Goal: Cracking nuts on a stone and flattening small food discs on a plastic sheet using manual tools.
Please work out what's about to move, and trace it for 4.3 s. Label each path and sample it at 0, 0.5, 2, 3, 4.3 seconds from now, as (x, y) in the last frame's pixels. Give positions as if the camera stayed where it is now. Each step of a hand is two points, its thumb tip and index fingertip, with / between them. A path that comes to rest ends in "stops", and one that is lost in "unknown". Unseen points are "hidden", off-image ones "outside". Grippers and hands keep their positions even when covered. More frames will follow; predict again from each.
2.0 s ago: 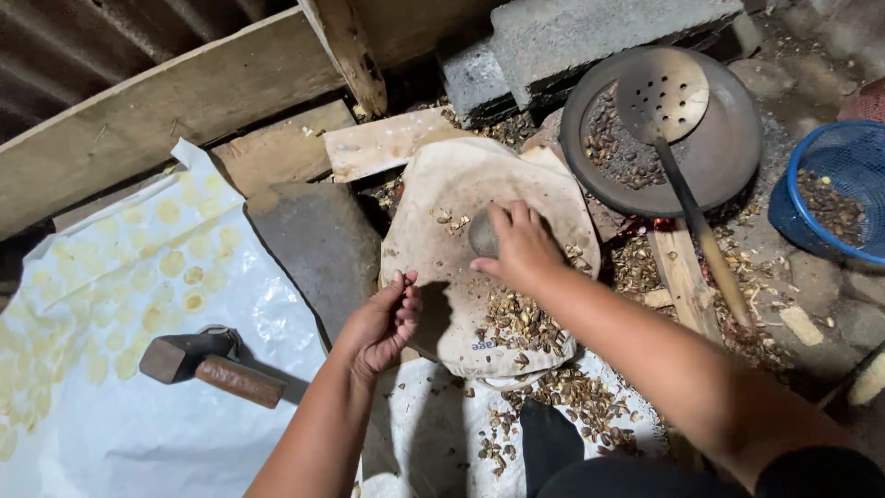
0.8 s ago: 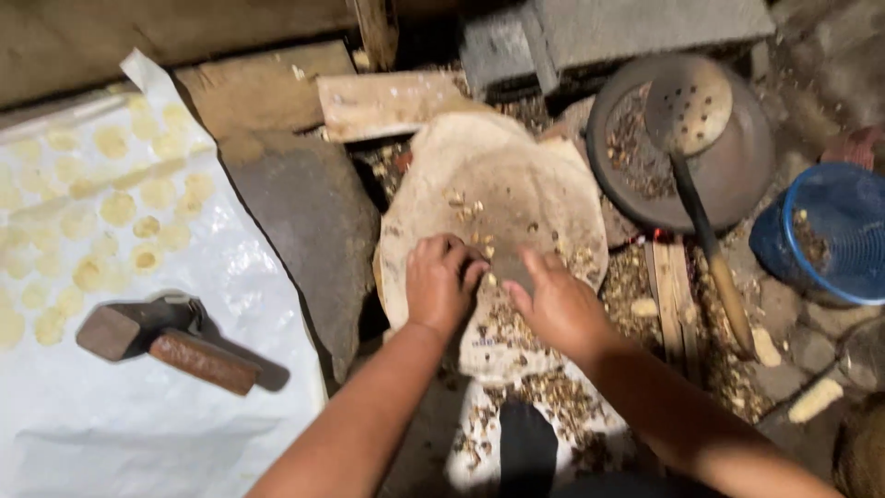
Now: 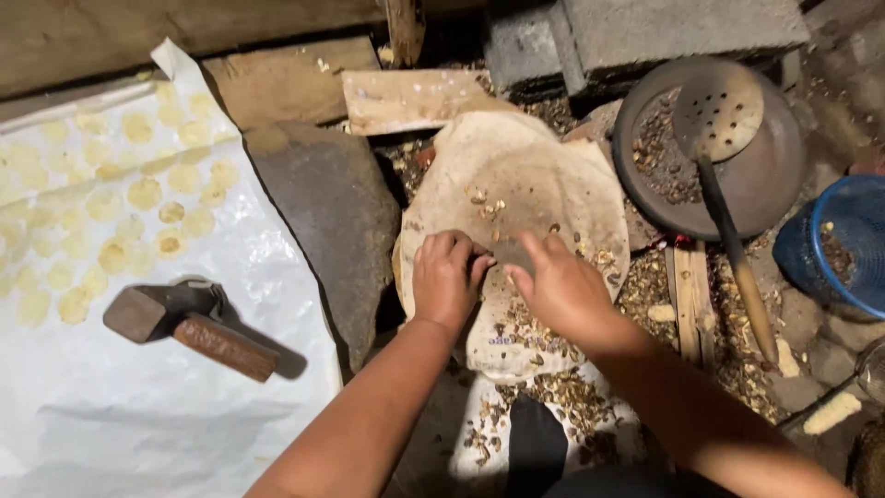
round grey stone: (516, 253) (503, 246) (489, 243) (531, 205) (528, 206)
handful of small nuts: (485, 257) (466, 261) (463, 271) (490, 280) (490, 275)
left hand: (493, 263)/(478, 257) (460, 267)/(459, 254) (452, 266)/(445, 256) (467, 287)/(434, 241) (490, 316)/(491, 308)
right hand: (509, 272)/(513, 237) (494, 262)/(500, 228) (481, 258)/(491, 227) (517, 225)/(521, 190) (507, 280)/(511, 270)

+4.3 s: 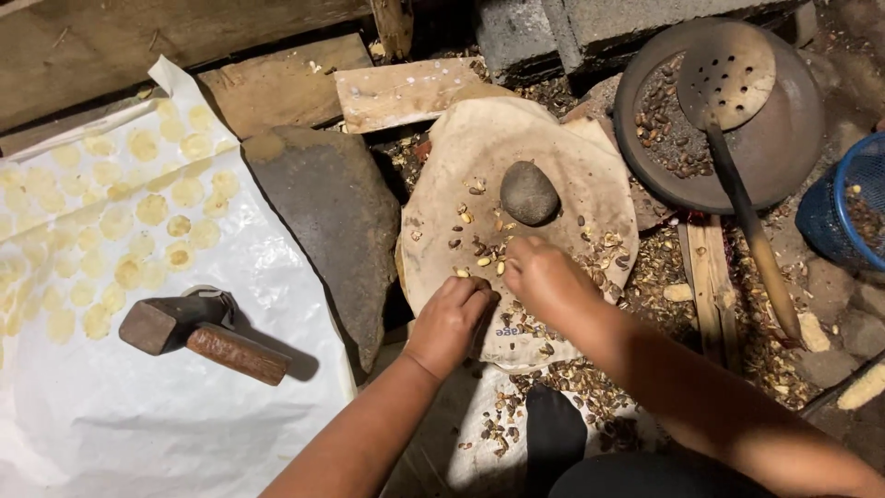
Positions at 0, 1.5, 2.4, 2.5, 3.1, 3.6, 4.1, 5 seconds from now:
metal hammer with wooden handle: (189, 333) (189, 333) (182, 228) (68, 163) (185, 208) (151, 258) (178, 264) (140, 252)
left hand: (491, 306)/(492, 298) (442, 231)/(469, 218) (259, 226)/(253, 223) (257, 219)/(249, 215) (210, 259)/(206, 252) (221, 263)/(211, 260) (209, 276)/(201, 273) (171, 305)/(171, 293)
right hand: (509, 270)/(512, 260) (519, 263)/(506, 234) (250, 247)/(298, 240) (195, 196)/(252, 206) (245, 222)/(291, 211) (232, 262)/(270, 239) (243, 264)/(282, 237) (212, 264)/(257, 234)

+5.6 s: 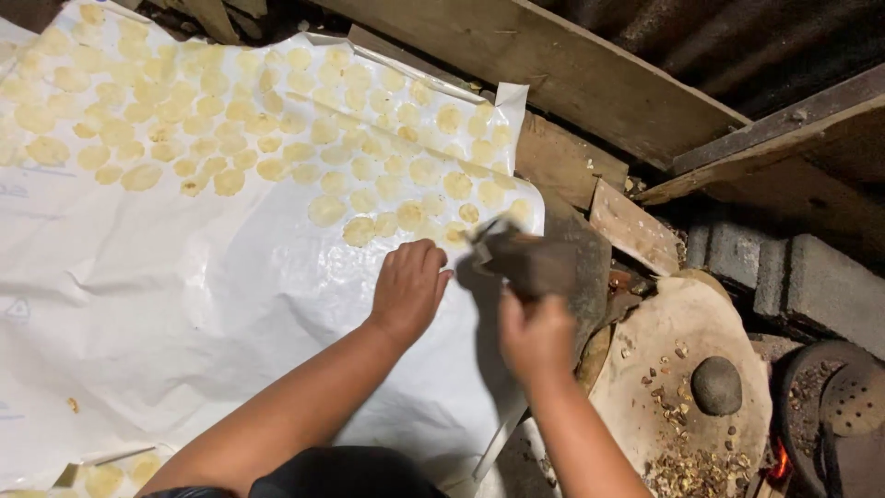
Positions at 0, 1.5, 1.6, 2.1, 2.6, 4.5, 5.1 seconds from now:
metal hammer with wooden handle: (528, 266) (486, 203) (464, 235) (481, 229) (452, 225) hidden hidden
slotted metal spatula with wooden handle: (839, 432) (839, 432) (839, 432) hidden hidden outside outside
left hand: (454, 270)/(444, 261) (386, 270)/(388, 256) (378, 272)/(386, 263) (389, 240)/(396, 202) (346, 223)/(323, 194) unknown
right hand: (520, 287)/(537, 285) (465, 252)/(494, 254) (456, 266)/(483, 263) (455, 270)/(484, 282) (440, 259)/(467, 258) outside outside

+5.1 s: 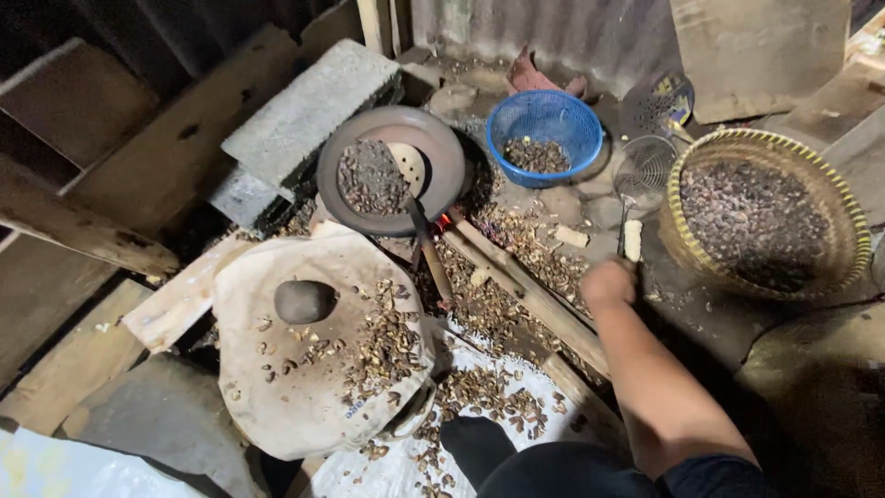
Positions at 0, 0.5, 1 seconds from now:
wire skimmer with long handle: (642, 180) (633, 154) outside
right hand: (585, 270)/(609, 264) (577, 246)/(573, 254) (401, 264)/(420, 275)

